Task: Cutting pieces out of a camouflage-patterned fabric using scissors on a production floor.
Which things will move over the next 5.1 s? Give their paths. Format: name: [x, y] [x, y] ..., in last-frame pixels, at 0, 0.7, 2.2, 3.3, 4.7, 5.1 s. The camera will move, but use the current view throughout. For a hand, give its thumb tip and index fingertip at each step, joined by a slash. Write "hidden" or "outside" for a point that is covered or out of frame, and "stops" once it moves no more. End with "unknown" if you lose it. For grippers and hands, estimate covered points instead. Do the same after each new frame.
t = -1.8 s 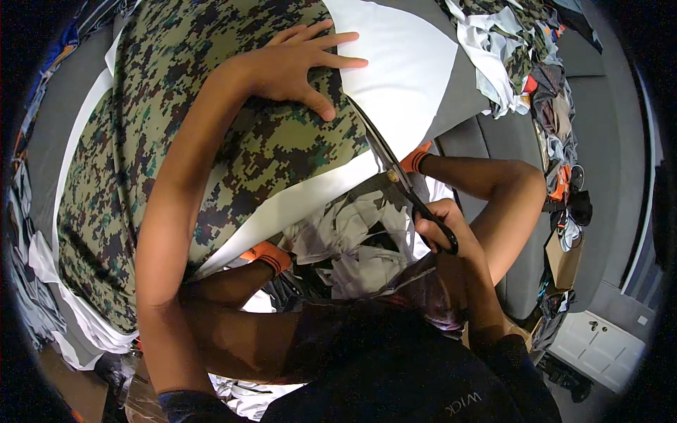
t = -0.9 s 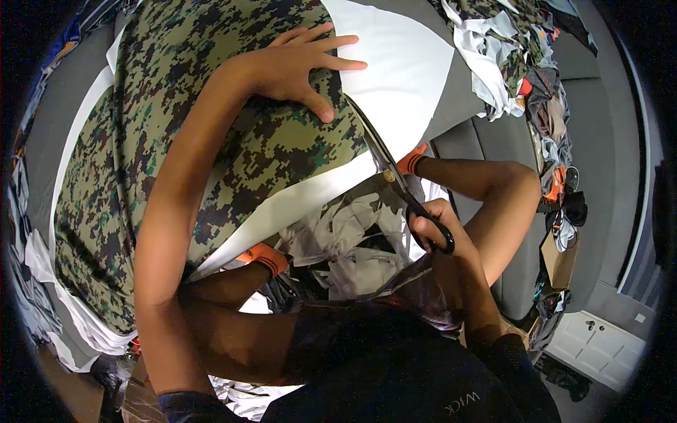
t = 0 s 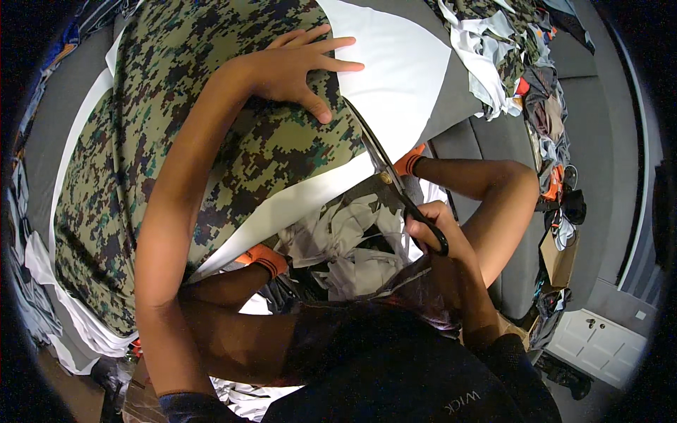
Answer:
large black tailor scissors: [392, 179] [357, 186] [394, 185] [457, 136] [470, 140] [465, 164]
camouflage fabric panel with white border: hidden [242, 140] [212, 112] [251, 112] [268, 135] [265, 144]
right hand: [408, 225]/[419, 244] [352, 229]/[365, 262] [408, 211]/[399, 244] [457, 155]/[463, 174] [475, 169]/[485, 170] [477, 199]/[483, 196]

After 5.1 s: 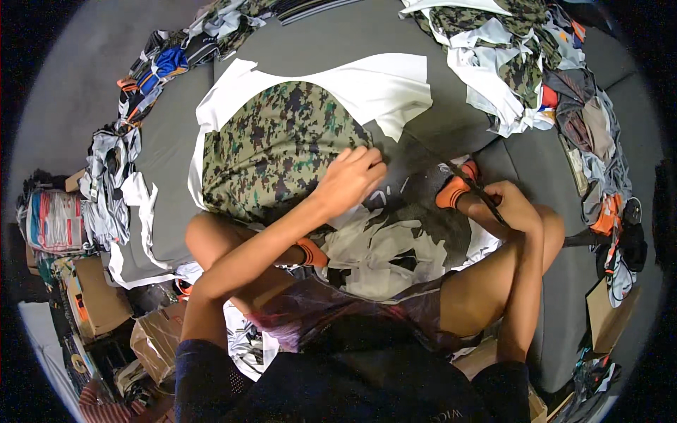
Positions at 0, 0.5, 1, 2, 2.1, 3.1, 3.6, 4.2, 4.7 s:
large black tailor scissors: [461, 176] [439, 173] [421, 176] [401, 159] [400, 161] [401, 160] [398, 160] stops
camouflage fabric panel with white border: [284, 146] [282, 146] [279, 144] [291, 154] [293, 152] stops
left hand: [378, 175]/[378, 167] [378, 165]/[378, 157] [351, 125]/[350, 110] [350, 132]/[359, 100] [353, 130]/[360, 103] [356, 137]/[367, 110] [355, 139]/[368, 102] [358, 132]/[368, 93] [359, 126]/[364, 89]
right hand: [474, 210]/[487, 212] [450, 207]/[471, 216] [433, 211]/[450, 219] [414, 192]/[426, 201] [414, 196]/[427, 204] [410, 194]/[427, 199] [409, 197]/[427, 202] [408, 197]/[426, 205] [405, 201]/[428, 212]

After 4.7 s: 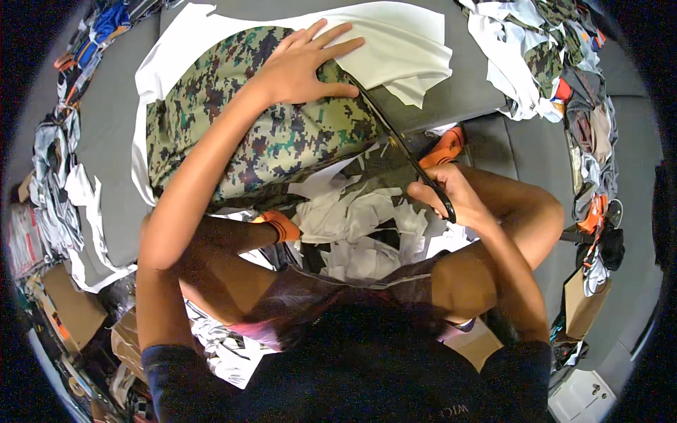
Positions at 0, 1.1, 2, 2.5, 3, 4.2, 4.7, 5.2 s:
large black tailor scissors: [402, 145] [386, 128] [386, 130] [385, 132] [394, 124] [378, 105] [379, 109] [381, 110]
left hand: [350, 89]/[361, 42] [330, 84]/[342, 36] stops
right hand: [409, 191]/[433, 205] [388, 176]/[414, 193] [389, 174]/[417, 194] [389, 177]/[414, 196] [402, 160]/[424, 185] [383, 146]/[418, 163] [386, 153]/[423, 167] [388, 153]/[424, 168]

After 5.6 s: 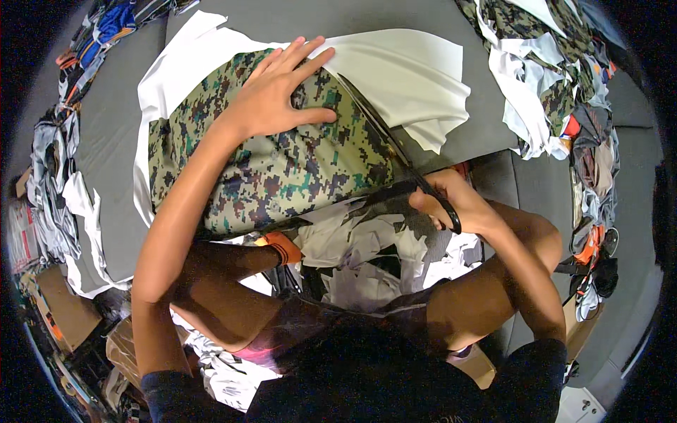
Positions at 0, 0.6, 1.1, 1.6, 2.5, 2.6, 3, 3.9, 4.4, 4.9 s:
large black tailor scissors: [401, 152] [392, 133] [400, 132] [403, 132] [390, 109] [391, 108] [392, 107] [393, 104] [440, 80] [416, 30]
camouflage fabric panel with white border: [270, 146] [265, 145] [268, 145] [270, 145] hidden hidden hidden hidden [254, 148] [257, 137]
left hand: [323, 110]/[334, 51] [321, 110]/[321, 49] stops
right hand: [404, 200]/[435, 215] [399, 175]/[425, 195] [405, 173]/[431, 193] [408, 170]/[437, 193] [403, 142]/[437, 158] [405, 140]/[439, 157] [405, 137]/[442, 157] [410, 137]/[448, 154] [463, 116]/[485, 129] [434, 59]/[446, 57]

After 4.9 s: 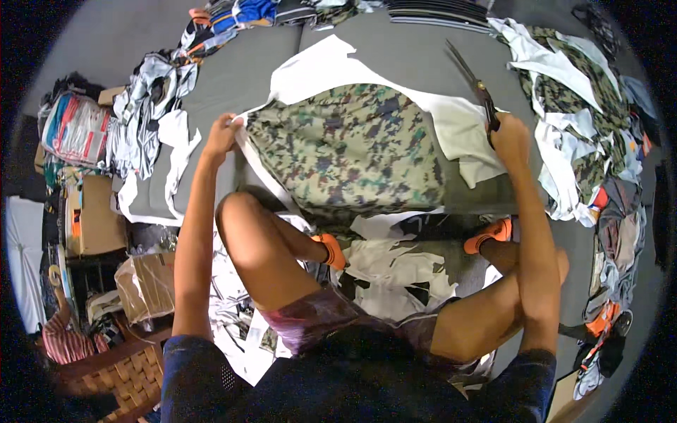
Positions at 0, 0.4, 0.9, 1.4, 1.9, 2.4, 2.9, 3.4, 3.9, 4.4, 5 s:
large black tailor scissors: [484, 98] [578, 147] [540, 153] [555, 158] [547, 127] [489, 140] [535, 135] [523, 162] [550, 157] [524, 195] [500, 221]
camouflage fabric panel with white border: [349, 148] [385, 104] [378, 139] [387, 143] [406, 137] [371, 123] [387, 125] [396, 143] [388, 137] [396, 142] [410, 150]
left hand: [243, 117]/[243, 118] outside [311, 62]/[311, 56] [399, 63]/[402, 49] [445, 54]/[449, 44] [263, 92]/[257, 97] [387, 203]/[391, 194] [383, 227]/[391, 222] [258, 155]/[258, 155] [312, 169]/[317, 154] [351, 142]/[344, 146]
right hand: [493, 124]/[503, 124] [565, 169]/[565, 182] [542, 173]/[549, 182] [546, 183]/[553, 197] [539, 154]/[546, 170] [491, 165]/[497, 164] [533, 167]/[538, 168] [530, 188]/[535, 188] [530, 170]/[535, 192] [514, 218]/[511, 229] [480, 259]/[481, 274]

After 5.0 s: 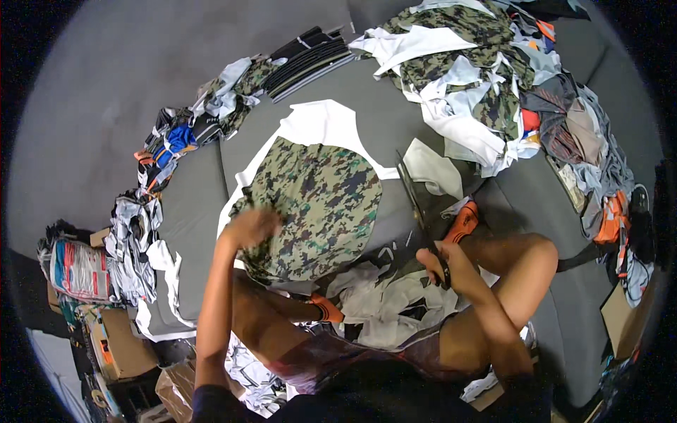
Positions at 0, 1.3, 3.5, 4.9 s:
large black tailor scissors: [419, 217] [447, 219] [416, 212] [418, 196]
camouflage fabric panel with white border: [312, 206] [310, 194] [298, 205] [302, 205]
left hand: [274, 222]/[272, 227] [398, 147]/[406, 138] [389, 176]/[388, 149] [387, 167]/[376, 135]
right hand: [416, 260]/[429, 271] [444, 252]/[448, 270] [407, 229]/[430, 254] [420, 215]/[437, 231]

